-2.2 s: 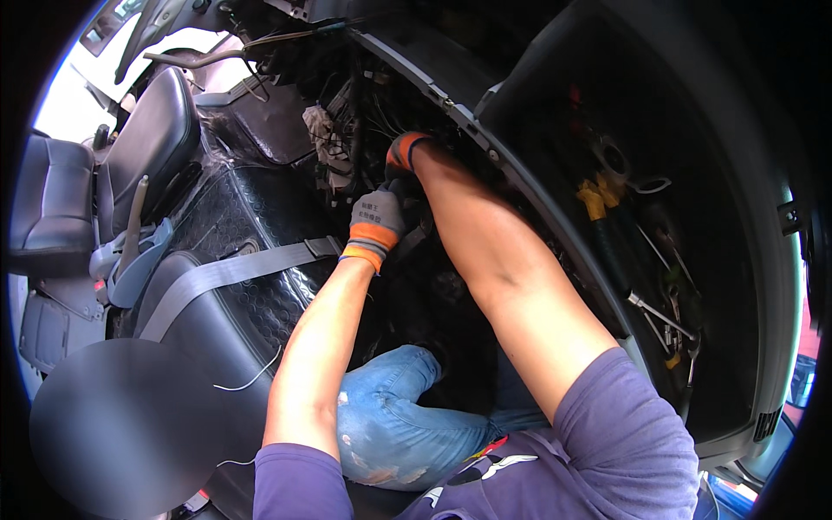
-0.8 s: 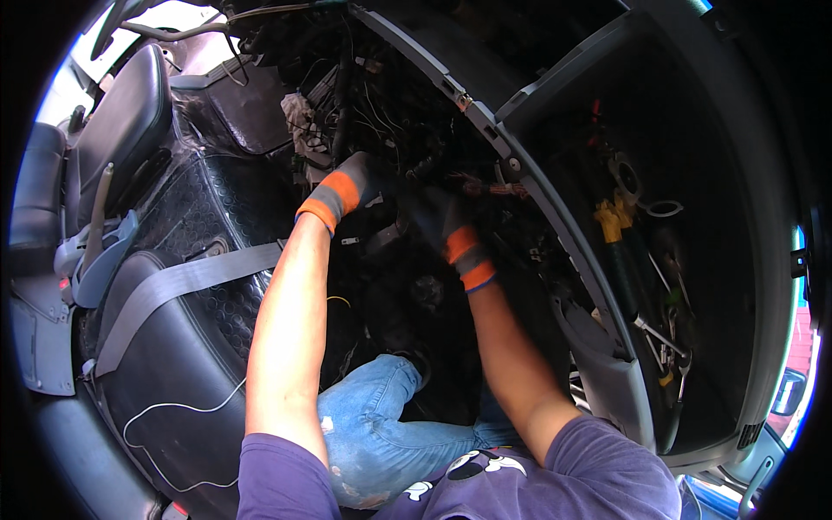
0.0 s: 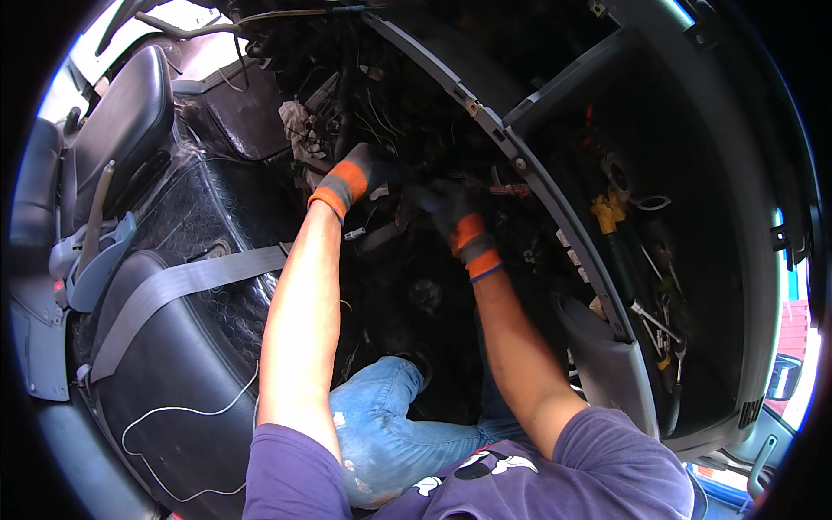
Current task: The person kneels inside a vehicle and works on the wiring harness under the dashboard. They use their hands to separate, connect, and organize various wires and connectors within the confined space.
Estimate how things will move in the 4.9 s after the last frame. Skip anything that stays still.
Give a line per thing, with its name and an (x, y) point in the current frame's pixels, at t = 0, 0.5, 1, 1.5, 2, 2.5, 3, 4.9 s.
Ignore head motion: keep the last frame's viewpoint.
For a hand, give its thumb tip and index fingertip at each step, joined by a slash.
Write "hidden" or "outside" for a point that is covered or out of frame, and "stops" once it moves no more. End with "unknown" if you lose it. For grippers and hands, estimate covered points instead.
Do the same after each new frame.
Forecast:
wiring harness with gray connector: (404, 203) (381, 194) (399, 205) (402, 204) (402, 203) (395, 201) (389, 199) (390, 195)
left hand: (383, 177)/(397, 175) (367, 177)/(381, 170) (394, 185)/(385, 180) (394, 195)/(390, 183) (383, 191)/(392, 179) (372, 189)/(386, 179) (386, 190)/(372, 173) (364, 173)/(387, 167)
right hand: (412, 190)/(415, 197) (399, 194)/(393, 192) (391, 158)/(397, 151) (380, 172)/(379, 170) (408, 162)/(412, 154) (417, 203)/(426, 189) (389, 213)/(404, 189) (397, 196)/(402, 188)

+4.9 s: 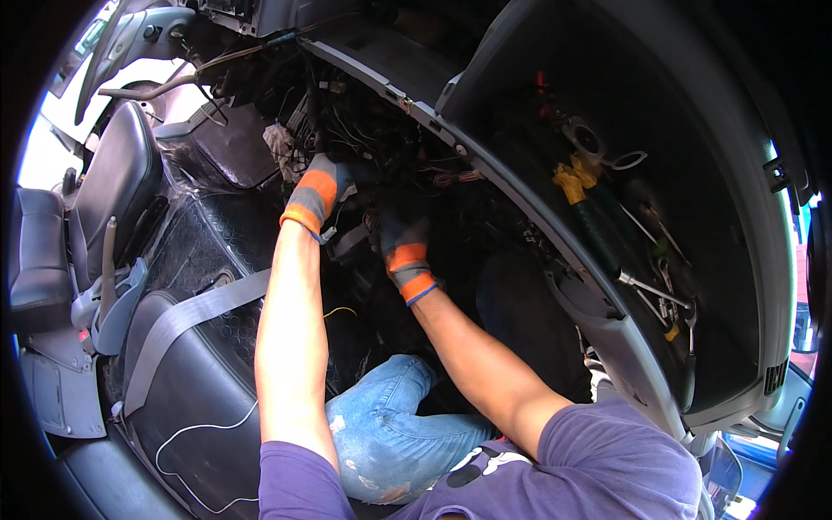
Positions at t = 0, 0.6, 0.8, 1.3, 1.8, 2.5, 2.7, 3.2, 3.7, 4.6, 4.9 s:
wiring harness with gray connector: (376, 199) (379, 211) (382, 206) (379, 208) (381, 201) (380, 209) (421, 186) (404, 211) (403, 207) (400, 198) (392, 203)
left hand: (347, 182)/(368, 173) (356, 198)/(371, 194) (356, 195)/(364, 184) (338, 195)/(368, 190) (345, 187)/(369, 179) (360, 193)/(360, 183) (399, 174)/(402, 158) (380, 199)/(385, 195) (391, 185)/(386, 183) (387, 180)/(389, 166) (378, 188)/(374, 173)
right hand: (381, 199)/(386, 190) (371, 153)/(375, 147) (349, 167)/(358, 164) (385, 176)/(390, 166) (377, 208)/(382, 198) (348, 166)/(350, 164) (388, 124)/(386, 124) (415, 202)/(415, 195) (408, 188)/(404, 189) (425, 288)/(427, 288) (445, 226)/(438, 236)

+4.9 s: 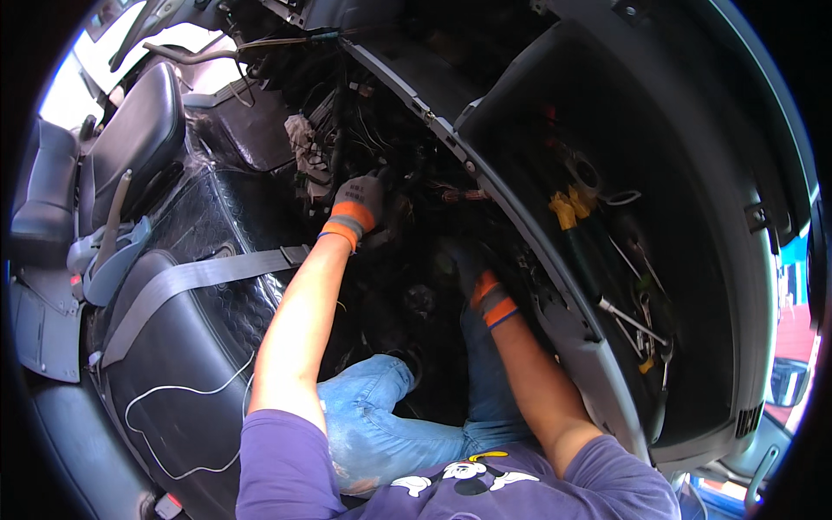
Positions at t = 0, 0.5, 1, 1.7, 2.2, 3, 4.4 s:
black electrical tape roll: hidden hidden (421, 265) (405, 216) (401, 222) (439, 250) (463, 234)
wiring harness with gray connector: (399, 208) (410, 230) (391, 223) (384, 190) (385, 193) (400, 230) (433, 220)
left hand: (388, 192)/(388, 177) (395, 272)/(404, 260) (372, 252)/(368, 237) (343, 137)/(348, 128) (371, 181)/(364, 173) (430, 292)/(426, 248) (395, 224)/(400, 218)
right hand: (446, 238)/(438, 246) (430, 243)/(423, 245) (411, 259)/(402, 254) (385, 220)/(385, 190) (391, 213)/(380, 207) (437, 230)/(422, 224) (465, 209)/(444, 211)

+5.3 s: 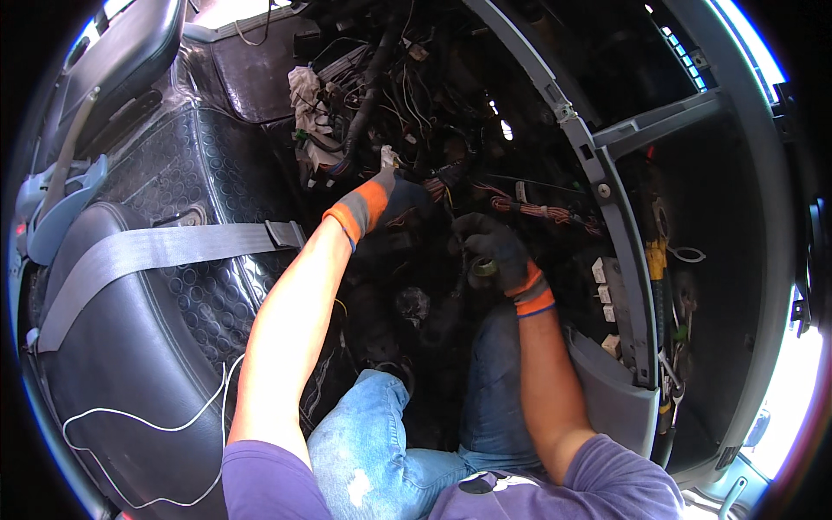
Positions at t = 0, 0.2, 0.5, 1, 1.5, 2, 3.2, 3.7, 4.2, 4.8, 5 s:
black electrical tape roll: (484, 270) (479, 268) (477, 255) (475, 229) (473, 252) (473, 250) (433, 221) (408, 175) (385, 134) hidden hidden
wiring harness with gray connector: (429, 194) (430, 192) (428, 198) (424, 194) (413, 190) (413, 192) (419, 191) (419, 189) (433, 192) (451, 188) (465, 191)
left hand: (432, 207)/(433, 204) (424, 210)/(429, 206) (425, 215)/(431, 209) (406, 217)/(429, 215) (393, 203)/(419, 198) (398, 202)/(425, 194) (391, 207)/(410, 197) (411, 168)/(411, 173) (427, 195)/(422, 189) (440, 196)/(439, 169) (447, 204)/(446, 179)
right hand: (476, 239)/(459, 230) (459, 245)/(454, 229) (446, 253)/(444, 231) (502, 214)/(477, 207) (494, 234)/(461, 243) (498, 226)/(465, 233) (430, 224)/(428, 222) (462, 155)/(453, 156) (378, 109)/(395, 107) (456, 86)/(464, 98) (462, 83)/(470, 93)

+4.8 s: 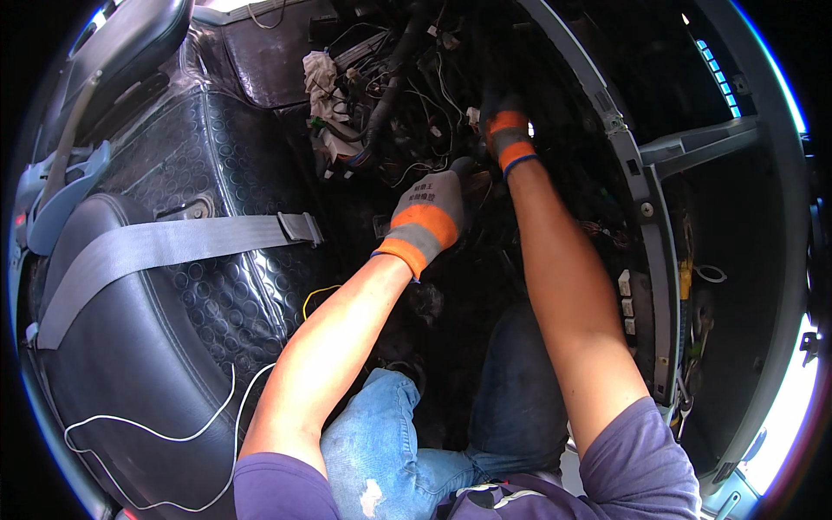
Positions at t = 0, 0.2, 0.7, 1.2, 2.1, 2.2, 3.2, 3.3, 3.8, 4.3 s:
black electrical tape roll: hidden hidden hidden hidden hidden hidden (456, 210) (453, 212) (487, 219) (501, 225)
wiring harness with gray connector: (476, 186) (492, 190) (485, 208) (476, 206) (464, 191) (454, 189) (448, 174) (448, 176) (460, 196) (498, 201)
left hand: (464, 194)/(464, 165) (471, 202)/(470, 176) (484, 220)/(479, 183) (491, 193)/(467, 168) (467, 202)/(463, 189) (459, 204)/(456, 190) (410, 178)/(413, 168) (411, 183)/(412, 171) (397, 234)/(414, 201) (457, 239)/(467, 209)
right hand: (483, 78)/(489, 91) (490, 76)/(496, 86) (457, 88)/(471, 95) (448, 98)/(457, 106) (467, 83)/(468, 83) (495, 95)/(483, 90) (451, 231)/(447, 205) (449, 233)/(443, 209) (483, 232)/(486, 218) (504, 232)/(505, 225)

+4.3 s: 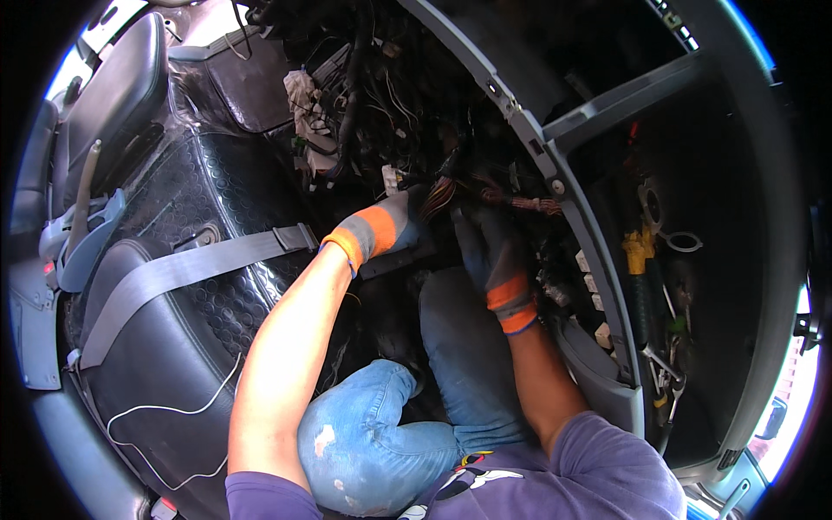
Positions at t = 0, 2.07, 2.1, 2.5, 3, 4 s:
black electrical tape roll: (460, 214) (449, 190) (449, 189) hidden hidden hidden
wiring harness with gray connector: (438, 196) (426, 203) (424, 202) (438, 215) stops
left hand: (426, 232)/(435, 202) (410, 189)/(405, 162) (410, 190)/(406, 164) (378, 155)/(375, 142) (229, 178)/(208, 164) (235, 306)/(250, 138)
right hand: (462, 221)/(465, 213) (455, 197)/(452, 196) (457, 194)/(453, 195) (423, 161)/(416, 151) (344, 203)/(354, 171) (227, 393)/(163, 278)

